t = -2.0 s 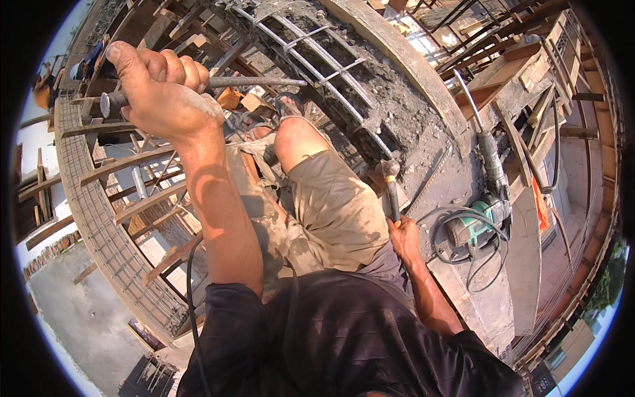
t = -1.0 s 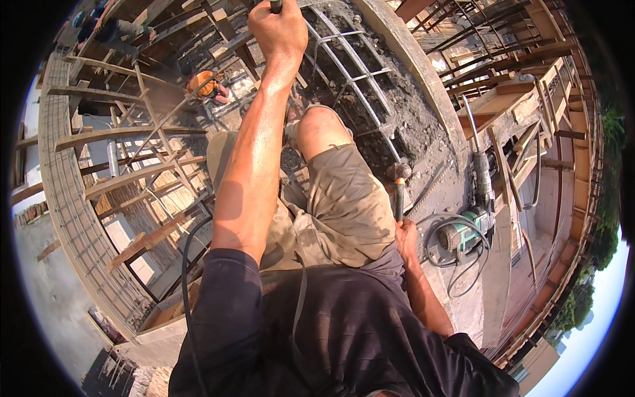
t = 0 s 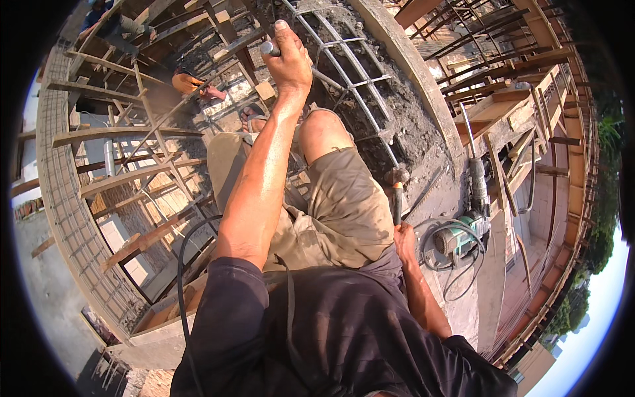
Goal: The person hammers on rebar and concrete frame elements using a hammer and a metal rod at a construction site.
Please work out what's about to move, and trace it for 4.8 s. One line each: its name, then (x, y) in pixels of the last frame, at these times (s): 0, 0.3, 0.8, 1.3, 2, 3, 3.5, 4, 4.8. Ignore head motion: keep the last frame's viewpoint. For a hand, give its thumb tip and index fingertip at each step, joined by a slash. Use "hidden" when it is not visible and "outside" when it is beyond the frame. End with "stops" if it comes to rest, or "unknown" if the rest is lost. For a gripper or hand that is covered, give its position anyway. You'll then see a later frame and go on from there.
long steel chisel rod: (304, 67) (296, 39) (398, 75) (489, 82) (467, 185) (407, 189) (397, 205) (381, 225) (329, 198)
hammer with black and orange handle: (398, 201) (400, 209) (439, 223) (418, 218) hidden (423, 204) stops
left hand: (278, 24)/(292, 50) outside/(301, 34) outside/(358, 48) (521, 63)/(497, 99) (525, 222)/(501, 215) outside unknown
right hand: (391, 222)/(394, 231) (394, 228)/(397, 238) (426, 230)/(427, 244) (403, 225)/(404, 234) (453, 190)/(439, 187) (400, 166)/(394, 163) (384, 177)/(384, 179) (372, 201)/(366, 180) (314, 192)/(311, 163)

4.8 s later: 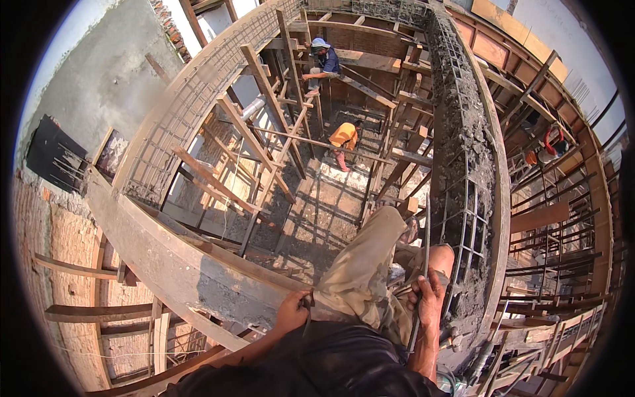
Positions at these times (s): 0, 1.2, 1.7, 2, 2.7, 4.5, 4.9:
long steel chisel rod: (422, 288) (472, 317) (462, 314) (464, 312) (457, 319) (378, 218) (384, 243)
left hand: (309, 295)/(308, 288) (272, 271)/(268, 268) (270, 277)/(265, 278) (271, 278)/(264, 282) (262, 282)/(254, 283) (408, 198)/(406, 212) (409, 222)/(404, 244)
right hand: (422, 277)/(427, 263) (459, 327)/(457, 340) (435, 341)/(437, 347) (436, 340)/(439, 345) (430, 336)/(433, 341) (392, 354)/(407, 369) (397, 358)/(406, 373)

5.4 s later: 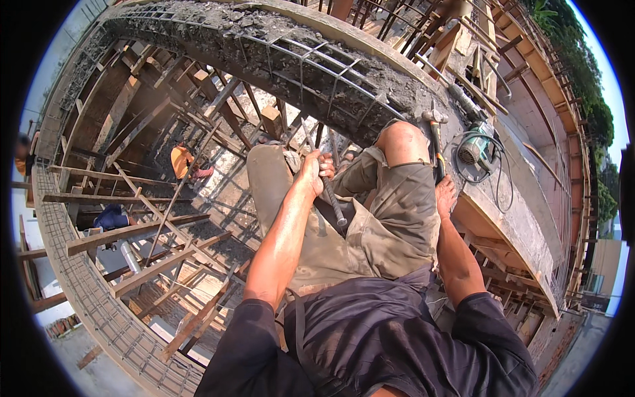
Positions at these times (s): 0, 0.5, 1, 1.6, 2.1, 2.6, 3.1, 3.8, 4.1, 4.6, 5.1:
long steel chisel rod: (325, 184) (348, 161) (352, 134) (375, 110) (363, 93) (366, 91) (359, 88) (348, 87) (367, 92) (360, 88) (360, 84)
hammer with black and orange handle: (439, 152) (439, 152) (439, 152) (445, 151) (470, 134) (399, 150) (398, 159) (401, 146) (405, 166) (407, 160) (406, 156)
left hand: (317, 149)/(329, 154) (347, 141)/(350, 144) (348, 115)/(353, 118) (358, 97)/(368, 98) (351, 87)/(361, 76) (347, 84)/(362, 80) (342, 81)/(350, 83) (342, 79)/(349, 80) (359, 82)/(368, 84) (361, 80)/(369, 86) (368, 89)/(365, 79)
right hand: (429, 179)/(449, 176) (427, 181)/(448, 177) (429, 183)/(449, 179) (441, 169)/(443, 177) (437, 155)/(438, 158) (378, 164)/(385, 184) (373, 174)/(379, 193) (377, 163)/(382, 185) (386, 175)/(392, 188) (384, 169)/(390, 174) (388, 163)/(395, 167)

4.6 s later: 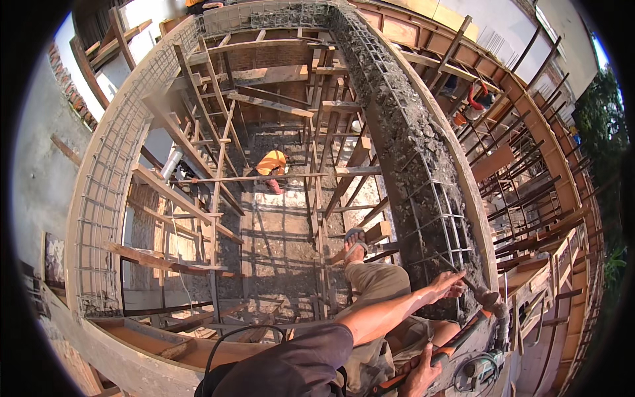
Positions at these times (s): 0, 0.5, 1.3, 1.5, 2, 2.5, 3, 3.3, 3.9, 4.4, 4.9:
long steel chisel rod: (457, 275) (461, 273) (468, 273) (466, 272) (467, 268) (466, 269) (467, 265) stops
hammer with black and orange handle: (446, 350) (447, 347) (503, 358) (505, 364) (534, 365) (532, 362) (495, 347) (530, 357) (547, 354) (551, 368) (496, 349)
left hand: (464, 271)/(463, 278) (462, 281)/(467, 272) (470, 278)/(473, 271) (470, 279)/(473, 272) (470, 274)/(473, 267) (470, 275)/(472, 268) (471, 271)/(472, 263) stops
right hand: (431, 345)/(429, 350) (434, 343)/(435, 348) (501, 341)/(486, 352) (507, 338)/(486, 351) (551, 335)/(524, 356) (543, 337)/(521, 360) (491, 329)/(482, 341) (553, 330)/(530, 349) (579, 333)/(554, 356) (581, 333)/(560, 358) (496, 329)/(488, 344)

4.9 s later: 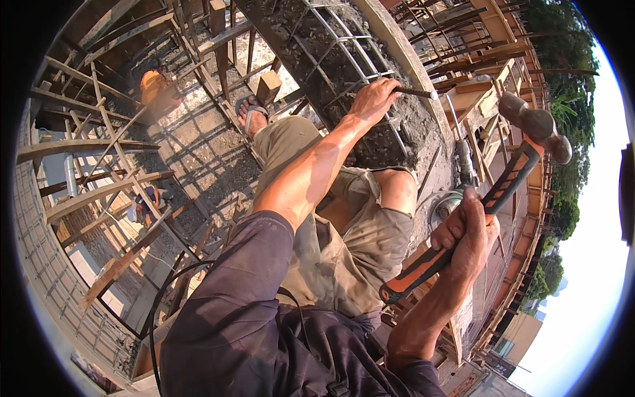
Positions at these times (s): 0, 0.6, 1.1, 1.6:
hammer with black and orange handle: (478, 213) (455, 203) (420, 191) (536, 218)
right hand: (472, 190)/(467, 214) (438, 184)/(439, 207) (407, 170)/(412, 193) (567, 190)/(541, 213)

